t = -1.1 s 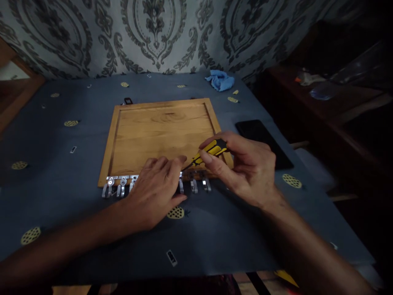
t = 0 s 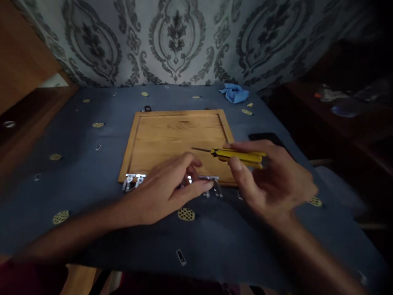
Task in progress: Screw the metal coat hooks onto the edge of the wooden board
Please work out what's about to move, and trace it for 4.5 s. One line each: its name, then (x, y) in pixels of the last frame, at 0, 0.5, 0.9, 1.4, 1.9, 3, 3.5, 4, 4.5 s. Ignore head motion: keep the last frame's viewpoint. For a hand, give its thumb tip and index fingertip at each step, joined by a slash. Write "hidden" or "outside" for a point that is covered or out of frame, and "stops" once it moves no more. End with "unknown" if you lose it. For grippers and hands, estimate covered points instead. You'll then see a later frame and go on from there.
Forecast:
yellow-handled screwdriver: (230, 155) (167, 184) (165, 164) (155, 126) (160, 115) (150, 116) stops
black smartphone: (273, 144) (273, 144) (273, 144) (273, 144) (326, 164) hidden (175, 138) (176, 166) (182, 169)
left hand: (210, 183)/(204, 169) (176, 167)/(180, 174) (173, 153)/(173, 168) (153, 129)/(158, 129) (161, 121)/(159, 113) (223, 129)/(207, 121) (152, 83)/(180, 109) (158, 123)/(171, 136) unknown
right hand: (225, 161)/(225, 150) (179, 197)/(164, 188) (215, 190)/(199, 183) (299, 166)/(309, 158) (270, 168)/(297, 154) (296, 157)/(263, 156) (190, 166)/(206, 135) (201, 157)/(180, 156) (198, 155)/(160, 162)

